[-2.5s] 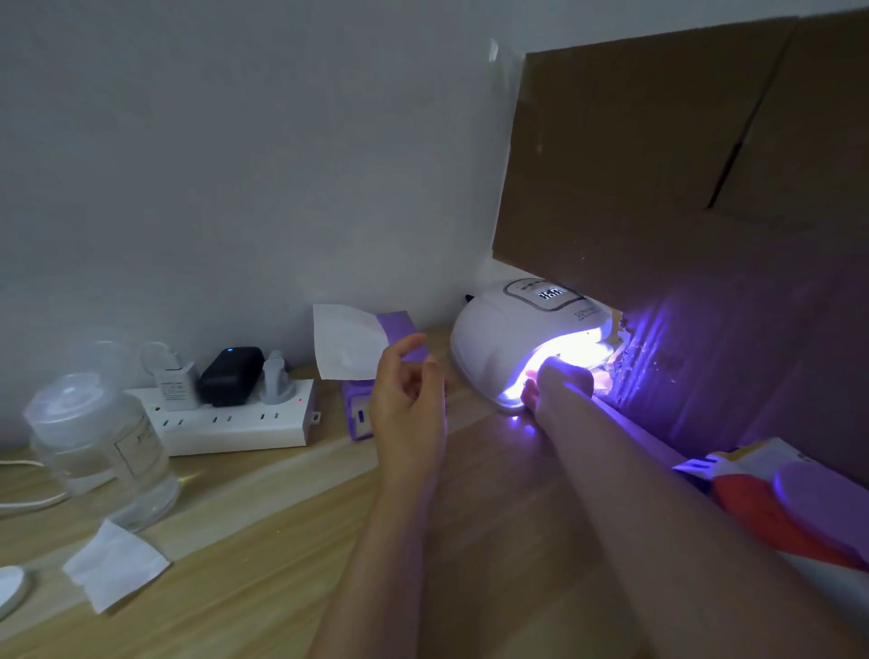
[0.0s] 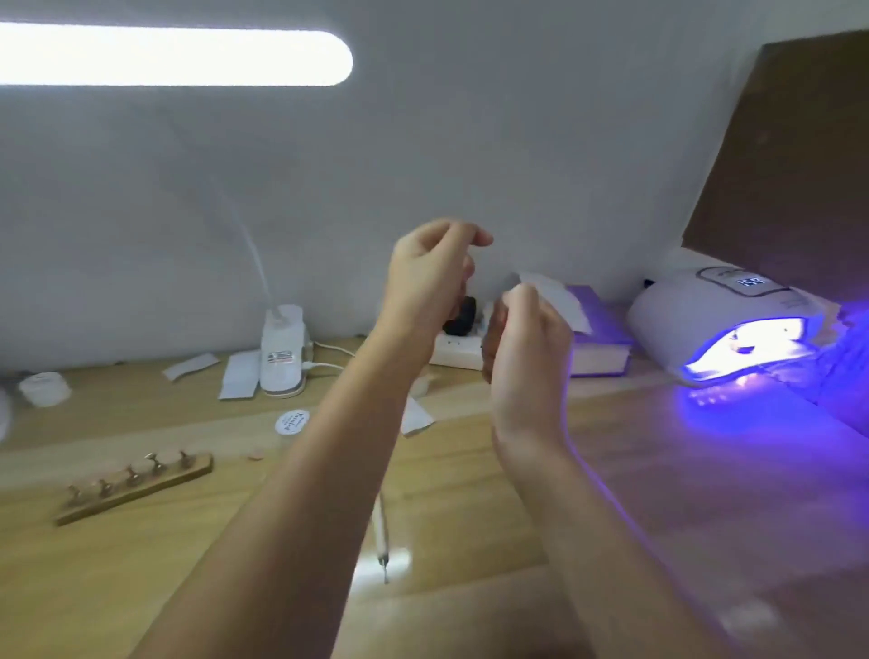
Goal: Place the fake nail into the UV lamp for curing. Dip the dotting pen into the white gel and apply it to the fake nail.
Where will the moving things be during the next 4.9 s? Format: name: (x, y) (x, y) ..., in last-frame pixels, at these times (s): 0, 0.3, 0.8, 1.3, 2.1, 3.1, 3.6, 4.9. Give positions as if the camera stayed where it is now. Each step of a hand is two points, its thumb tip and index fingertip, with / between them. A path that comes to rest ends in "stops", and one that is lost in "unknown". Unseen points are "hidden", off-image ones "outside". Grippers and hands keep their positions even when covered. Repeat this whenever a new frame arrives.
wooden nail display stand: (136, 488) (136, 488) (136, 488) (138, 511) (311, 523) (311, 523) (297, 518) (297, 518)
white dotting pen: (380, 527) (380, 527) (380, 527) (380, 527) (440, 410) (425, 445) (364, 388) (356, 389)
pink fake nail on metal holder: (73, 492) (73, 492) (73, 492) (87, 492) (261, 508) (264, 511) (271, 510) (272, 498)
pink fake nail on metal holder: (103, 485) (103, 485) (103, 485) (114, 493) (278, 513) (270, 513) stops
left hand: (467, 241)/(488, 246) (183, 319)/(203, 348) (104, 512)/(78, 422) (111, 521)/(105, 463) (289, 543)/(256, 508) (278, 523)/(252, 528) (275, 525)/(274, 521) (280, 517)/(276, 503)
right hand: (501, 308)/(514, 339) (362, 411)/(376, 453) (340, 465)/(377, 490) (344, 473)/(376, 506) (435, 398)/(434, 418) (380, 401)/(366, 445) (302, 383)/(346, 412) (308, 384)/(334, 418)

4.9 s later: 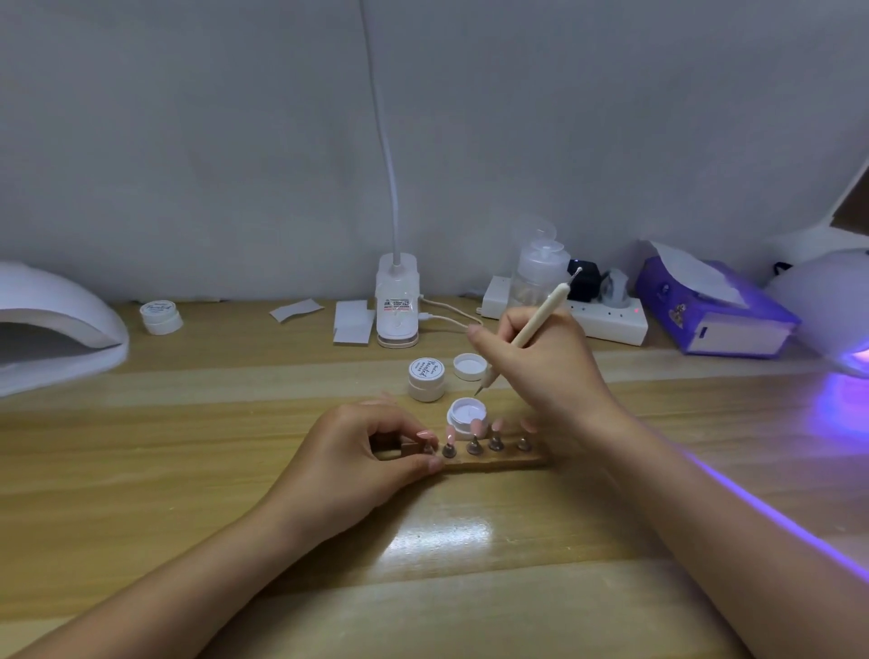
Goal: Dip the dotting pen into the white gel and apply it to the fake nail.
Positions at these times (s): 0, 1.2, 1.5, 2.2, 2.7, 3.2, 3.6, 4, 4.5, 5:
white dotting pen: (528, 332) (583, 424) (573, 411) (560, 400) (560, 398) (559, 399) (560, 398) (560, 398) (560, 399) (571, 393)
pink fake nail on metal holder: (428, 440) (439, 435) (441, 439) (449, 449) stops
left hand: (441, 461)/(440, 445) (451, 446)/(453, 434) (447, 450)/(453, 434) (450, 458)/(459, 438) stops
right hand: (469, 324)/(504, 361) (446, 362)/(479, 409) (449, 376)/(478, 410) (453, 403)/(491, 438) (448, 404)/(489, 438) (451, 408)/(489, 439) (452, 409)/(486, 439) (454, 409)/(487, 438) (451, 407)/(492, 440) (462, 385)/(513, 425)

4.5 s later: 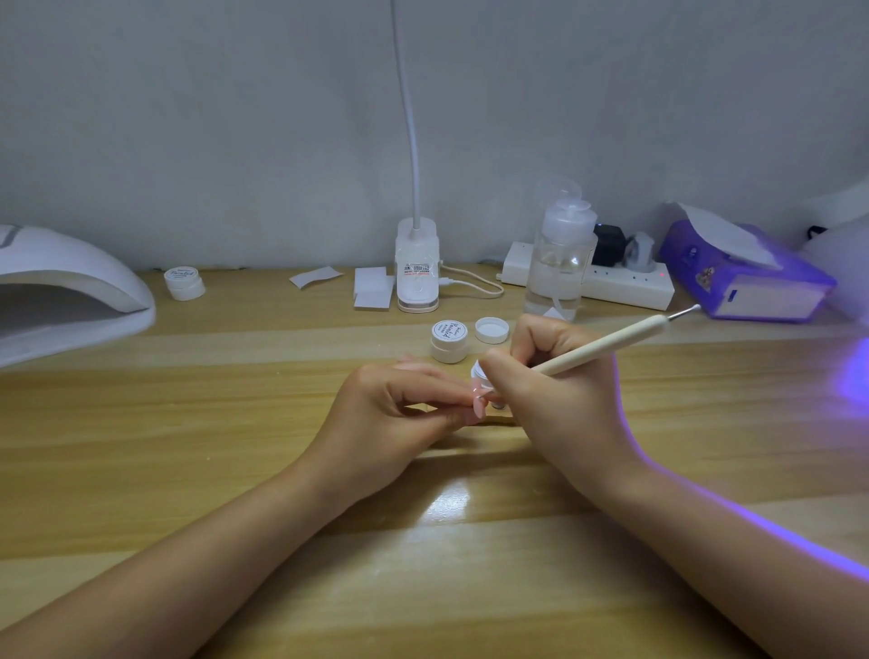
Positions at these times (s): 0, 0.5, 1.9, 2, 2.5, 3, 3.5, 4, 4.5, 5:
white dotting pen: (592, 351) (604, 343) (529, 294) (532, 290) (527, 297) (556, 274) (552, 288) (533, 300) (542, 291) (544, 288)
pink fake nail on metal holder: (479, 405) (478, 402) (463, 380) stops
left hand: (482, 411)/(498, 388) (482, 412)/(493, 393) (467, 385)/(481, 378) stops
right hand: (479, 361)/(522, 391) (491, 339)/(544, 375) (458, 312)/(505, 340) (461, 309)/(506, 336) (458, 318)/(504, 345) (472, 281)/(518, 326) (465, 299)/(511, 333) (457, 318)/(500, 350) (462, 312)/(509, 339) (467, 299)/(508, 337)

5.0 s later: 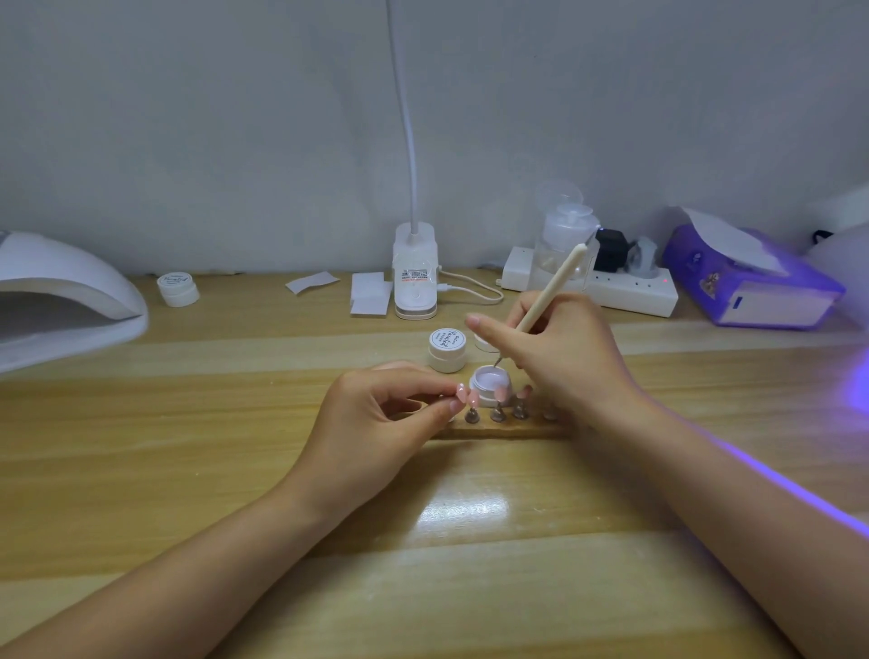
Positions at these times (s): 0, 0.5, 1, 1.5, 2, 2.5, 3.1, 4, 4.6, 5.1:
white dotting pen: (545, 298) (571, 301) (560, 316) (556, 319) stops
right hand: (464, 308)/(508, 347) (459, 297)/(491, 343) (462, 332)/(496, 371) (458, 338)/(496, 373) (457, 338)/(493, 375) (456, 339)/(491, 375) (459, 341)/(495, 373) (466, 344)/(503, 375) (459, 350)/(496, 380) (458, 348)/(494, 380)

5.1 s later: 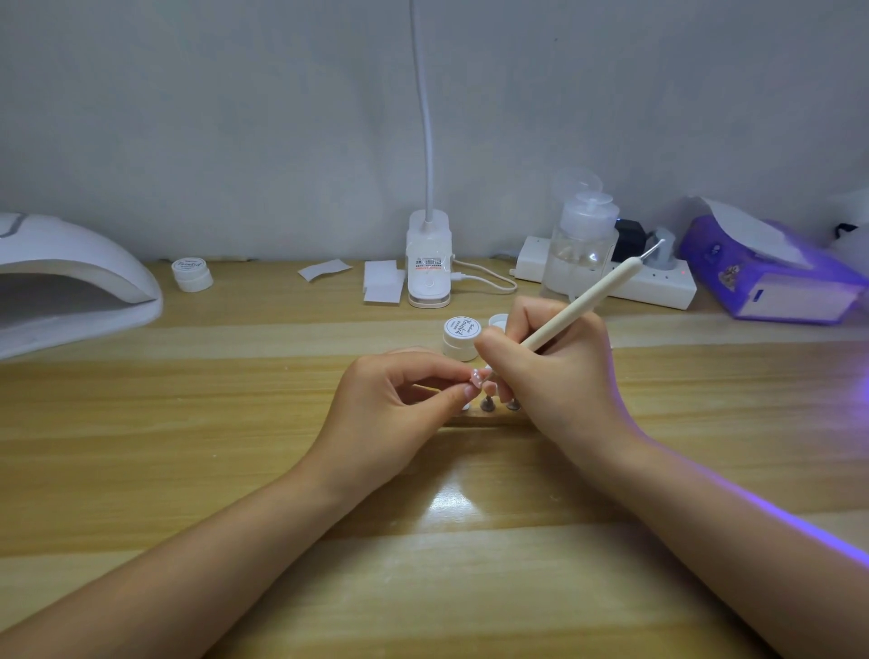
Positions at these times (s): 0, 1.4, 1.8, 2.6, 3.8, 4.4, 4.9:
white dotting pen: (573, 310) (573, 309) (574, 309) (603, 294) (646, 271) (642, 273) (568, 241)
pink fake nail on metal holder: (475, 379) (475, 379) (475, 379) (474, 379) (468, 386) (458, 389) (458, 389)
left hand: (477, 388)/(494, 380) (477, 388)/(495, 379) (478, 389)/(493, 379) (477, 388)/(487, 381) (475, 401)/(476, 393) (484, 414)/(490, 364) (479, 416)/(489, 390)
right hand: (477, 335)/(514, 367) (480, 335)/(514, 365) (480, 334)/(514, 365) (497, 306)/(533, 344) (543, 275)/(565, 315) (538, 269)/(564, 319) (545, 227)/(525, 258)

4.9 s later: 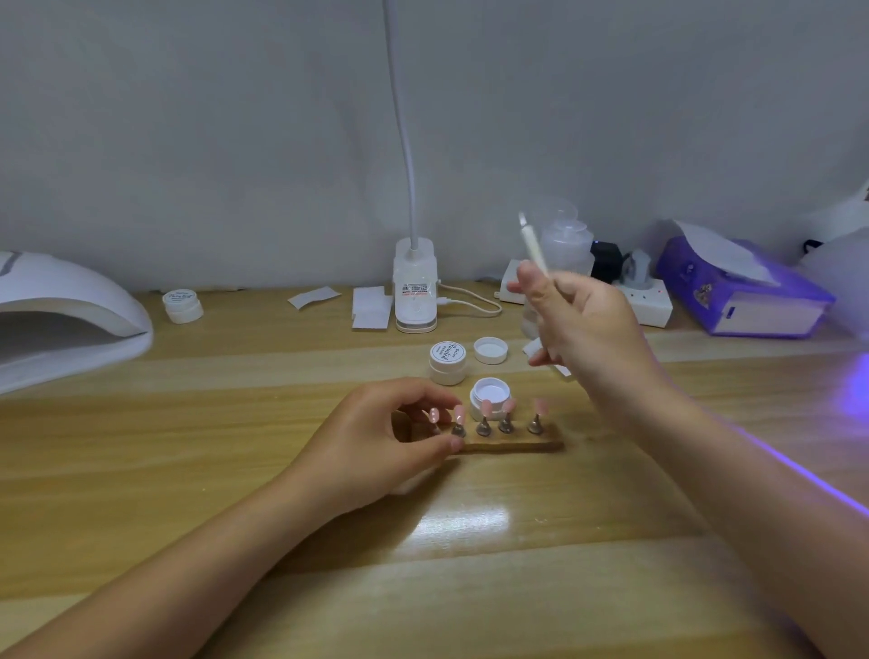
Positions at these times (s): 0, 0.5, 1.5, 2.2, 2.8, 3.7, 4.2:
white dotting pen: (542, 270) (555, 278) (531, 322) (533, 319) (591, 307) (576, 340) (571, 340)
left hand: (464, 440)/(472, 415) (468, 428)/(471, 429) (469, 429)/(469, 433) (465, 427)/(470, 434) (462, 413)/(465, 409) (471, 405)/(483, 387) (468, 406)/(479, 391)
right hand: (519, 258)/(503, 286) (545, 277)/(519, 254) (489, 316)/(503, 346) (494, 310)/(502, 345) (527, 277)/(539, 302) (452, 333)/(483, 383) (464, 353)/(481, 388)

